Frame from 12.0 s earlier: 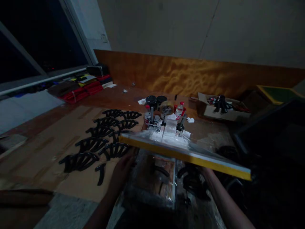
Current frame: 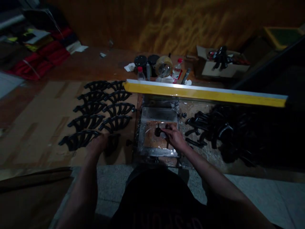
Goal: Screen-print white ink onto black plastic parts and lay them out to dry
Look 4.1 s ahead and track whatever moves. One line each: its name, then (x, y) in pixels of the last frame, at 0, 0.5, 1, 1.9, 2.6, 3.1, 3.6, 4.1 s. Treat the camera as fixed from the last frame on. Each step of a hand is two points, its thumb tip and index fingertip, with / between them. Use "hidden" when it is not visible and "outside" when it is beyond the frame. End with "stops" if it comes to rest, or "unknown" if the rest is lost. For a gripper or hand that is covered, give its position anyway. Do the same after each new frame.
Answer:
aluminium screen-printing frame: (186, 94) (174, 126) (166, 130) (170, 129) (184, 93) (184, 93) (184, 93) (168, 132)
small squeegee: (164, 96) (164, 96) (161, 121) (162, 105) stops
curved black plastic part: (126, 141) (101, 145) stops
curved black plastic part: (161, 132) hidden hidden hidden (146, 139) (134, 141) (119, 143) (98, 146)
curved black plastic part: hidden hidden hidden hidden hidden (194, 124) (161, 131) hidden
left hand: (109, 132)/(109, 136) (137, 115)/(146, 116) (145, 136)/(144, 130) (137, 124)/(144, 123) (148, 138)/(152, 141) unknown
right hand: (168, 133)/(162, 129) (194, 118)/(190, 121) (166, 124)/(163, 123) (181, 99)/(181, 91) (159, 138)/(157, 137) (192, 130)/(190, 126) (164, 134)/(161, 130) (186, 110)/(188, 103)

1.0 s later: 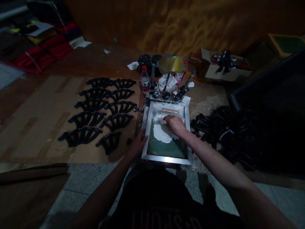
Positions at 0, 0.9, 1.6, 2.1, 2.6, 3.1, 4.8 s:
aluminium screen-printing frame: (168, 131) (173, 131) (192, 95) (192, 95) (192, 95) (170, 133) (195, 97)
small squeegee: (164, 122) (167, 106) (167, 106) (167, 106) (167, 106) (167, 106) hidden
curved black plastic part: hidden hidden (148, 139) (132, 140) (117, 142) (103, 143) (103, 143)
curved black plastic part: hidden hidden hidden (194, 126) (163, 133) hidden (163, 129)
left hand: (147, 136)/(145, 129) (140, 124)/(147, 123) (149, 138)/(153, 141) unknown
right hand: (168, 125)/(165, 124) (184, 101)/(185, 93) (160, 139)/(158, 138) (193, 132)/(191, 128) (166, 135)/(162, 131) (189, 112)/(191, 105) (165, 133)/(166, 133)

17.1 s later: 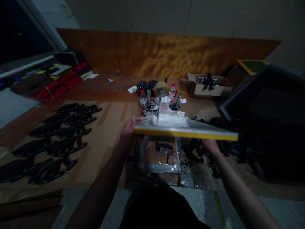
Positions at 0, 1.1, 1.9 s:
aluminium screen-printing frame: (175, 127) (166, 147) (173, 140)
small squeegee: (164, 109) (161, 147) (164, 116)
left hand: (138, 120)/(144, 122) (148, 152)/(146, 146) (140, 137)/(146, 139)
right hand: (198, 133)/(196, 133) (165, 152)/(164, 152) (192, 116)/(192, 116)

